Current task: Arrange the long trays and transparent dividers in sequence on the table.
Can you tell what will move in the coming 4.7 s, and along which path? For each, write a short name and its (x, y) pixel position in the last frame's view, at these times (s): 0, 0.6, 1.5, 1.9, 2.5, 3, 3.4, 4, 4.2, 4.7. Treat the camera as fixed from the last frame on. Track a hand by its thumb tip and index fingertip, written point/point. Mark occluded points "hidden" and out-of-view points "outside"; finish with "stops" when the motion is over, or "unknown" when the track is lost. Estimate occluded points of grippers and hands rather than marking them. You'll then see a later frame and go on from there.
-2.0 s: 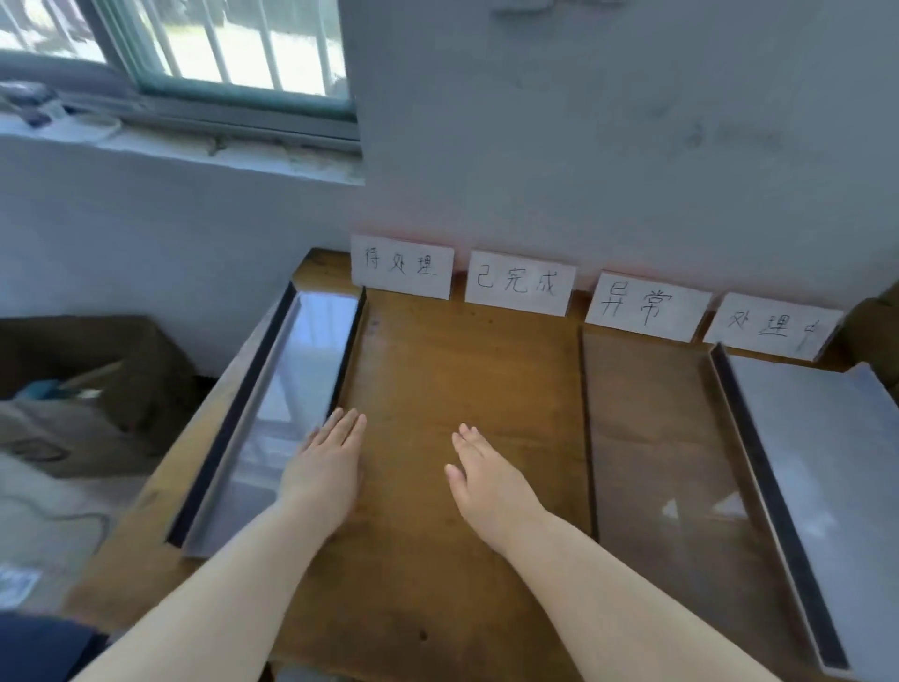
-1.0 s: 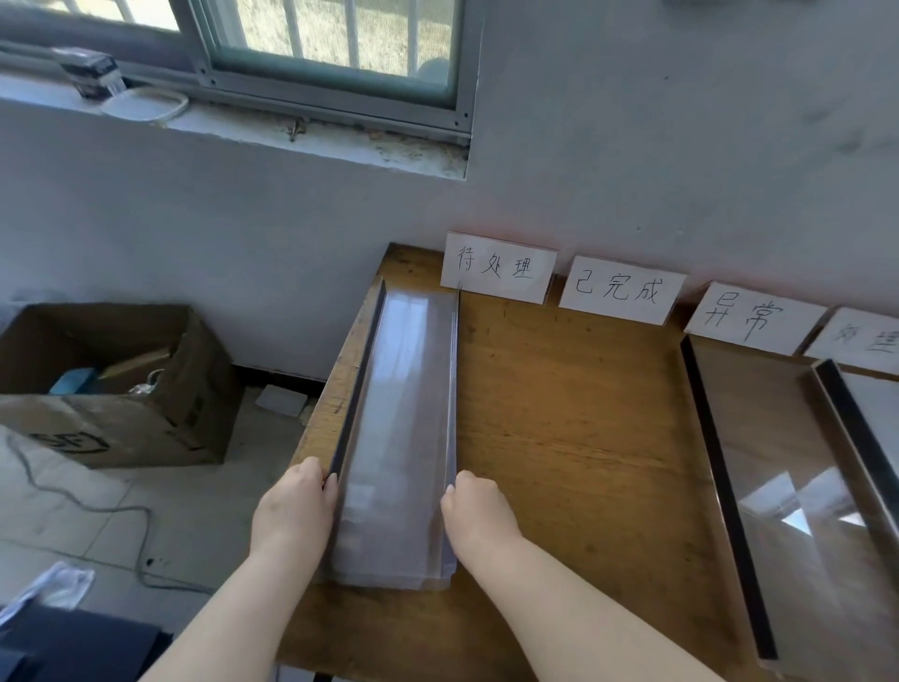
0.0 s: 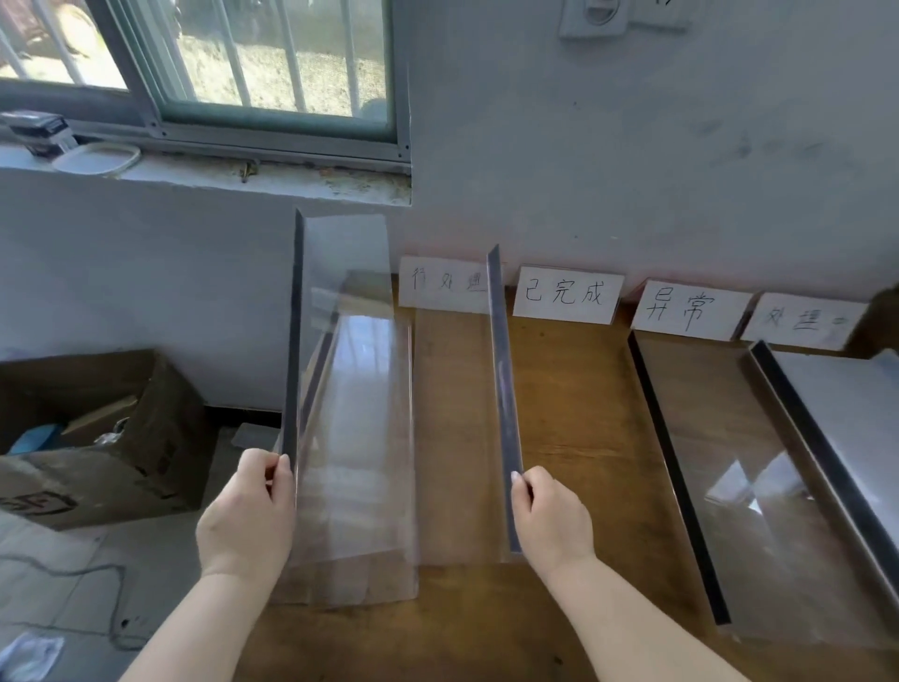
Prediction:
clear L-shaped divider with black strip: (337, 401) (506, 444) (506, 435) stops
clear L-shaped divider with black strip: (464, 415) (601, 453) (605, 449) (610, 457) (622, 464) (621, 463) (622, 465) (618, 467) (619, 468) (624, 473)
left hand: (284, 461)/(280, 472) (456, 460)/(452, 473) (619, 495)/(610, 449) (660, 548)/(654, 491) (678, 561)/(669, 500) (677, 567)/(674, 508) (681, 576)/(677, 516) (680, 574)/(678, 513) (683, 574)/(684, 513) (573, 490)/(558, 448)
right hand: (513, 472)/(511, 499) (656, 497)/(656, 513) (699, 492)/(691, 456) (694, 504)/(687, 462) (693, 508)/(686, 463) (694, 507)/(685, 462) (693, 508)/(685, 463) (698, 505)/(692, 464) (701, 507)/(695, 468) (707, 481)/(693, 455)

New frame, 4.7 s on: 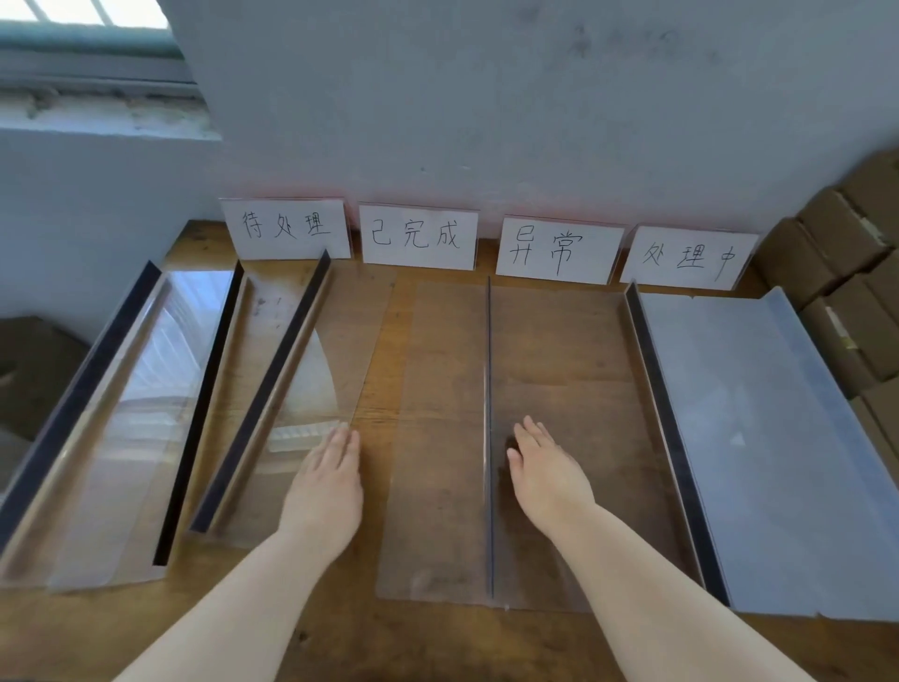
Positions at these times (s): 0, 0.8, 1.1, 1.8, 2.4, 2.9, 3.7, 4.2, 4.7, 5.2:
clear L-shaped divider with black strip: (298, 397) (348, 433) stops
clear L-shaped divider with black strip: (148, 422) (148, 422) (148, 422) (148, 422) (148, 422) (159, 424) (253, 434) (274, 432) (282, 430) (290, 428)
left hand: (359, 459)/(353, 414) (356, 522)/(360, 468) (352, 545)/(359, 521) (227, 436)/(228, 391) (265, 487)/(282, 439) (190, 489)/(188, 417) (263, 468)/(268, 430) (281, 463)/(288, 428) (288, 463)/(293, 427) (289, 456)/(292, 420)
right hand: (512, 443)/(515, 415) (424, 480)/(427, 435) (431, 474)/(427, 435) (348, 475)/(356, 431) (359, 482)/(381, 438) (350, 485)/(368, 437) stops

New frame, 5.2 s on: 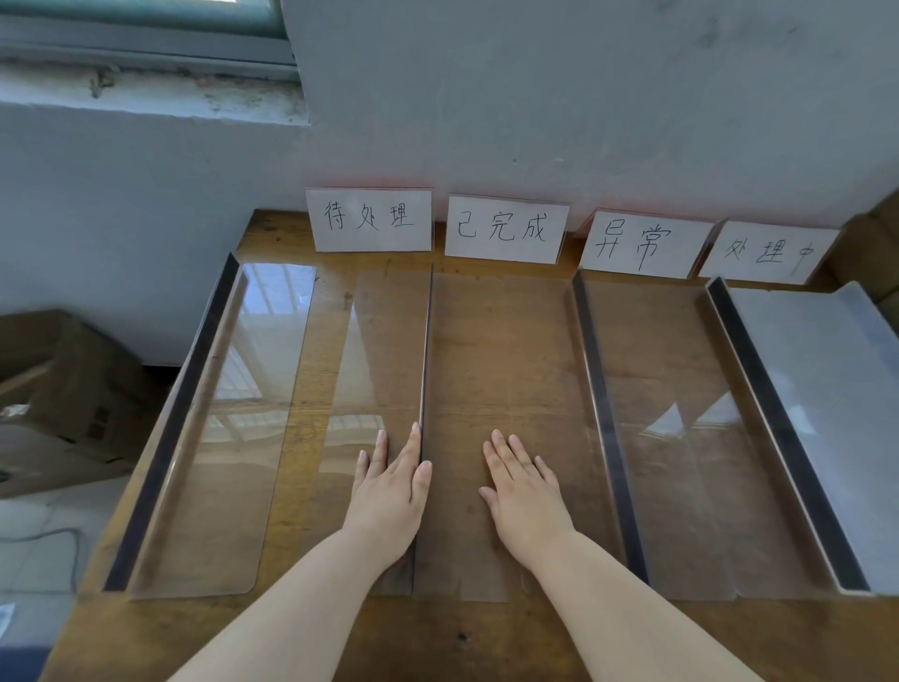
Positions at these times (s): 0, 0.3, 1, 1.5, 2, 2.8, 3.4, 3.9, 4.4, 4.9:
clear L-shaped divider with black strip: (218, 425) (218, 425) (235, 430) (274, 419) (278, 420) (279, 396) stops
left hand: (423, 456)/(413, 419) (425, 455)/(415, 419) (276, 479)/(272, 432) (305, 470)/(304, 426) (308, 474)/(305, 427) (395, 230)/(390, 194) (404, 205)/(402, 182) (410, 204)/(406, 172) (395, 329)/(391, 277) (437, 472)/(434, 367)
right hand: (481, 477)/(488, 431) (480, 477)/(487, 431) (433, 471)/(438, 423) (435, 473)/(438, 424) (435, 471)/(438, 422) (503, 245)/(505, 214) (509, 220)/(514, 197) (502, 213)/(513, 182) (484, 335)/(508, 283) (623, 528)/(662, 437)

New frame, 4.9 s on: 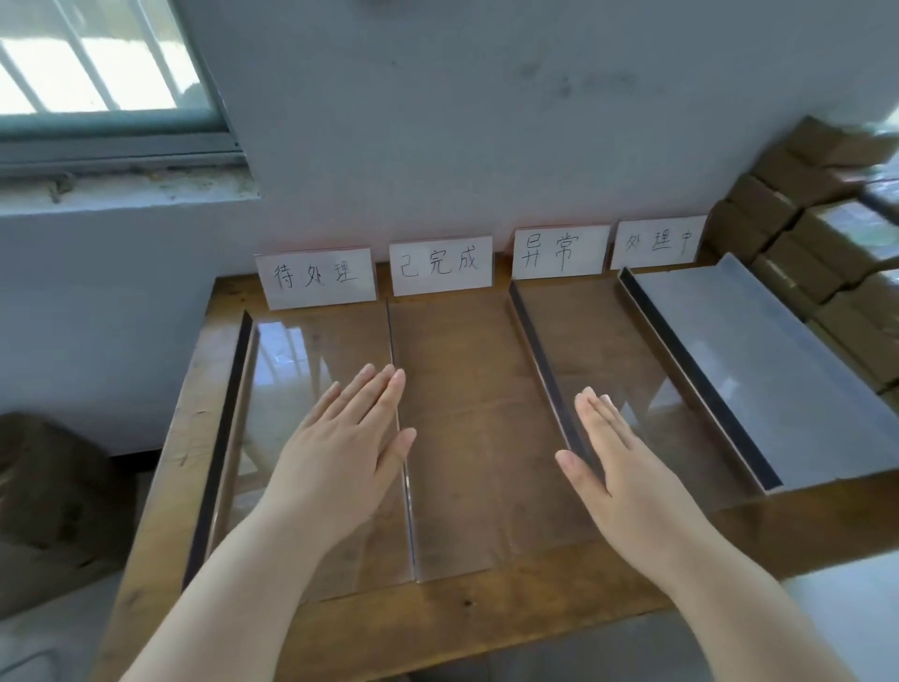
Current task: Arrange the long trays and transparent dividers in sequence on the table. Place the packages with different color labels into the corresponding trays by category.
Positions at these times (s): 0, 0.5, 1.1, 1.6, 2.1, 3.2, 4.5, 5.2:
left hand: (408, 427)/(394, 356) outside/(829, 375) outside outside outside outside outside outside
right hand: (556, 444)/(573, 377) outside outside outside outside outside outside outside

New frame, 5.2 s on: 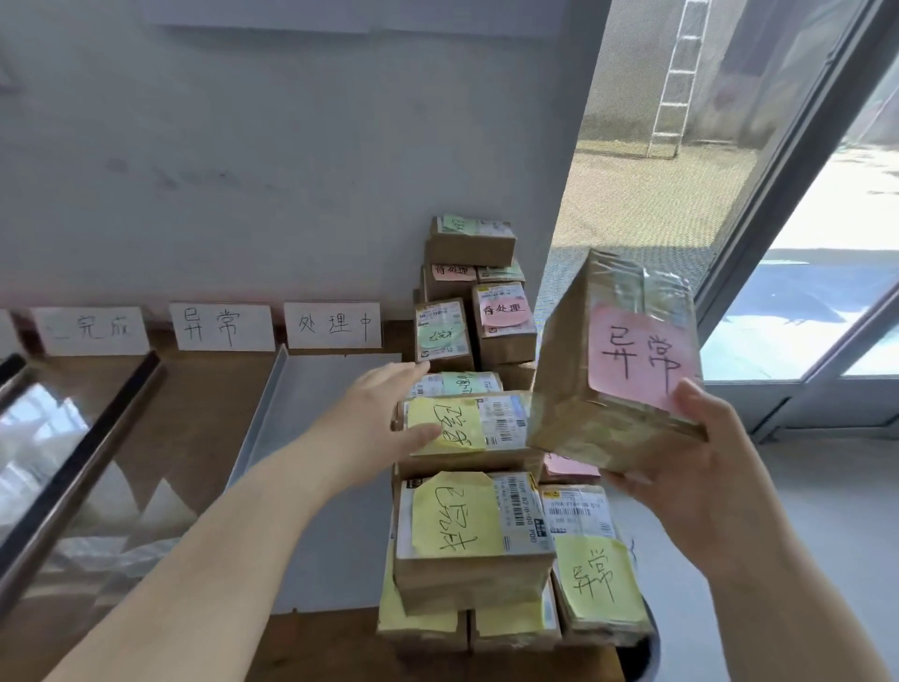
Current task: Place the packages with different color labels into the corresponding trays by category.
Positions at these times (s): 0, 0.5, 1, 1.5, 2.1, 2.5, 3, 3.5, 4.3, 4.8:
cardboard package with pink 异常 note: (621, 366) (639, 410) (630, 406) (631, 377) (570, 298) (508, 308) (159, 360) (73, 463) (106, 419) (103, 407)
cardboard package with yellow 已完成 note: (468, 429) (470, 434) (471, 420) (452, 327) (438, 274) (347, 301) (44, 360) outside outside outside
left hand: (446, 423)/(431, 352) (443, 463)/(453, 381) (447, 450)/(467, 363) (425, 349)/(402, 257) (399, 299)/(397, 266) (319, 383)/(270, 295) outside outside outside outside
right hand: (677, 402)/(617, 373) (694, 442)/(644, 416) (662, 435)/(638, 422) (650, 403)/(635, 384) (563, 367)/(587, 302) (497, 386)/(492, 324) outside/(174, 375) outside/(78, 470) (53, 421)/(135, 416) (72, 405)/(135, 401)

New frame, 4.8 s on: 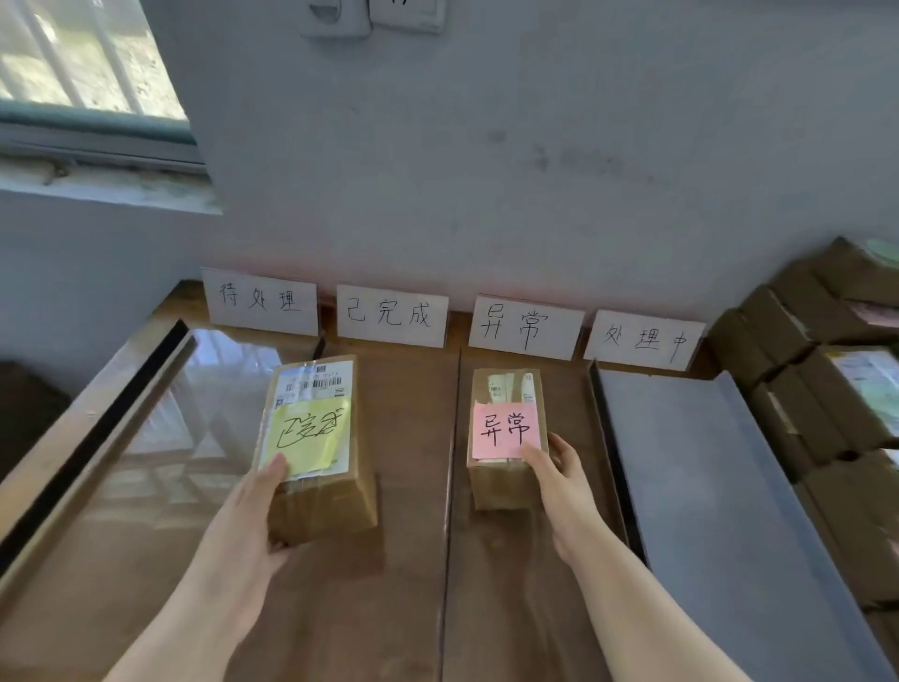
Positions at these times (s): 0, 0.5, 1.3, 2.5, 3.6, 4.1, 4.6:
cardboard package with pink 异常 note: (506, 433) (494, 391) stops
cardboard package with yellow 已完成 note: (316, 443) (311, 410) (336, 374) stops
left hand: (285, 454)/(300, 455) (270, 408)/(286, 412) (307, 378)/(313, 378) (410, 424)/(405, 369) outside outside outside
right hand: (520, 440)/(543, 432) (514, 399)/(519, 395) (326, 394)/(355, 370) (425, 435)/(461, 366) outside outside outside

